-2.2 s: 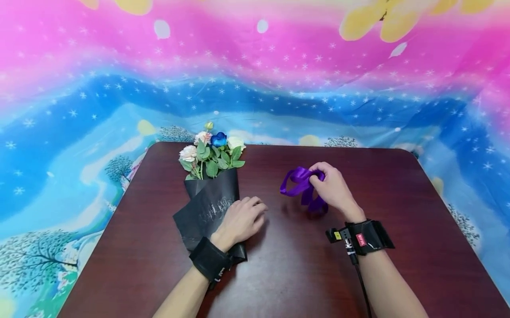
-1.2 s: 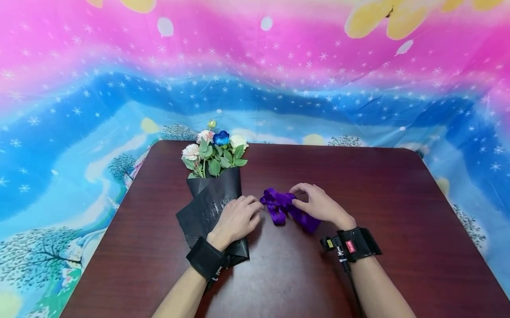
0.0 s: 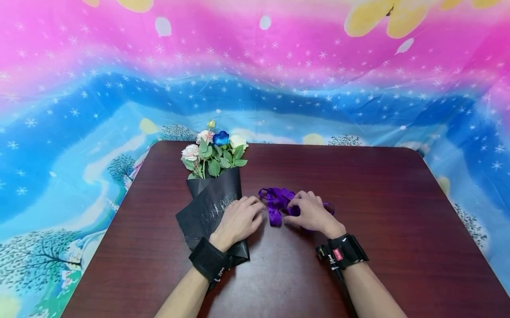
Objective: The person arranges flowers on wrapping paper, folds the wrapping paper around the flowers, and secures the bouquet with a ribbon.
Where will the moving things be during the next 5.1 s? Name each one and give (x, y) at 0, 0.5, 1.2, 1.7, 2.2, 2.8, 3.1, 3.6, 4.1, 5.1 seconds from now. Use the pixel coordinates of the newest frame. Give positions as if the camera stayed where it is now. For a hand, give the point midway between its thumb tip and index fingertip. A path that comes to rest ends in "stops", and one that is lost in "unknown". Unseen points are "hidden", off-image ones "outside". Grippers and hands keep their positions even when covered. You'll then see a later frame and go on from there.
purple satin ribbon: (284, 201) (293, 197) (301, 193) (301, 191) (302, 191) (289, 173) (283, 170) (282, 164) (281, 163) (273, 161)
left hand: (263, 211) (265, 203) (269, 189) (272, 177) (287, 172) (272, 168) (255, 163) (234, 158) (218, 156) (159, 146)
right hand: (287, 213) (298, 188) (314, 162) (311, 155) (298, 169) (303, 172) (312, 169) (333, 166) (347, 166) (389, 164)

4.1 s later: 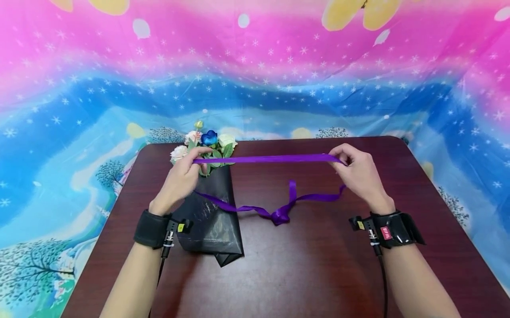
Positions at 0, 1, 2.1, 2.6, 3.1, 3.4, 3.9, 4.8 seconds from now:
purple satin ribbon: (269, 159) (260, 157) (269, 177) (271, 185) (277, 192) (277, 195) (276, 206) (271, 206)
left hand: (205, 156) (145, 149) (125, 175) (128, 188) (140, 196) (143, 199) (144, 203) (138, 200)
right hand: (330, 158) (371, 153) (407, 173) (416, 183) (420, 188) (417, 192) (410, 196) (404, 188)

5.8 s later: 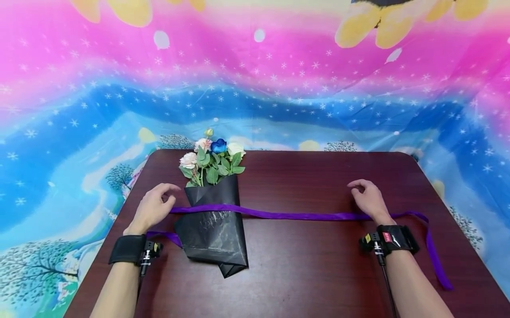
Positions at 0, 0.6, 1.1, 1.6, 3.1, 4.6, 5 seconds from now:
flower bouquet in black wrapping paper: (214, 201) (214, 201) (214, 201) (214, 201) (214, 199) (202, 188) (196, 179)
left hand: (175, 193) (166, 201) (163, 204) (174, 198) (196, 193) (192, 186) (188, 187)
right hand: (353, 188) (320, 184) (288, 186) (263, 190) (233, 201) (215, 187) (213, 182)

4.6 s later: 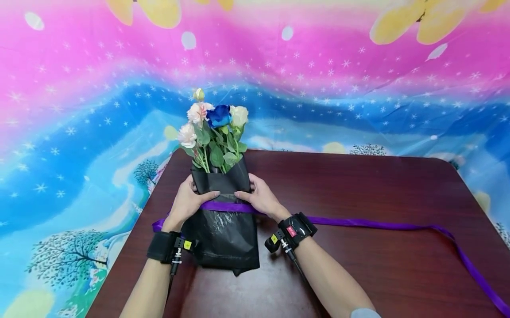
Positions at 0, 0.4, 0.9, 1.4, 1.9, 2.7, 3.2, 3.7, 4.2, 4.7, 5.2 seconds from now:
flower bouquet in black wrapping paper: (222, 188) (217, 180) (221, 167) (235, 152) (252, 138) (266, 133) (284, 130) (295, 139) (298, 164) (302, 188) (304, 198)
left hand: (212, 186) (209, 186) (216, 172) (227, 154) (241, 141) (258, 136) (275, 131) (286, 136) (292, 157) (296, 179) (298, 184)
right hand: (235, 187) (233, 182) (239, 171) (251, 159) (265, 148) (282, 143) (300, 141) (311, 147) (313, 166) (315, 189) (316, 197)

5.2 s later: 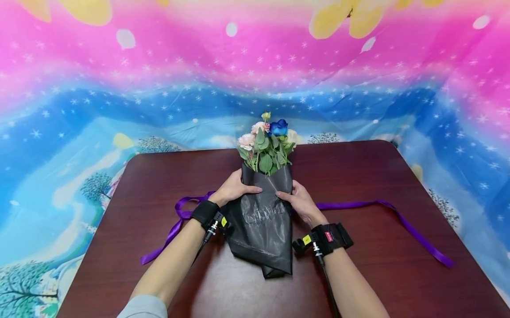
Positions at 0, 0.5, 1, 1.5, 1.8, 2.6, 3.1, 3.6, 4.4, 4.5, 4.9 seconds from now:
left hand: (259, 179) (255, 177) (246, 183) (251, 206) (252, 199) (258, 192) (255, 183) (253, 183) (257, 182) (257, 182) (258, 187)
right hand: (278, 189) (279, 182) (282, 178) (278, 179) (279, 177) (280, 182) stops

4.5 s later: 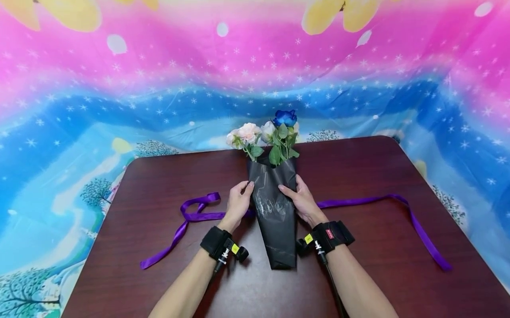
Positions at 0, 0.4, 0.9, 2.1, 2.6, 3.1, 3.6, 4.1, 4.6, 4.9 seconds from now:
purple satin ribbon: (322, 205) (322, 205) (322, 205) (322, 205) (322, 205) (298, 210) stops
left hand: (254, 183) (255, 188) (252, 185) (260, 198) (239, 202) (231, 219) (202, 225) (180, 202) (179, 191) (191, 187)
right hand: (282, 180) (282, 183) (283, 185) (283, 185) (296, 188) (314, 205) (321, 206) (327, 202) (347, 202) (342, 194)

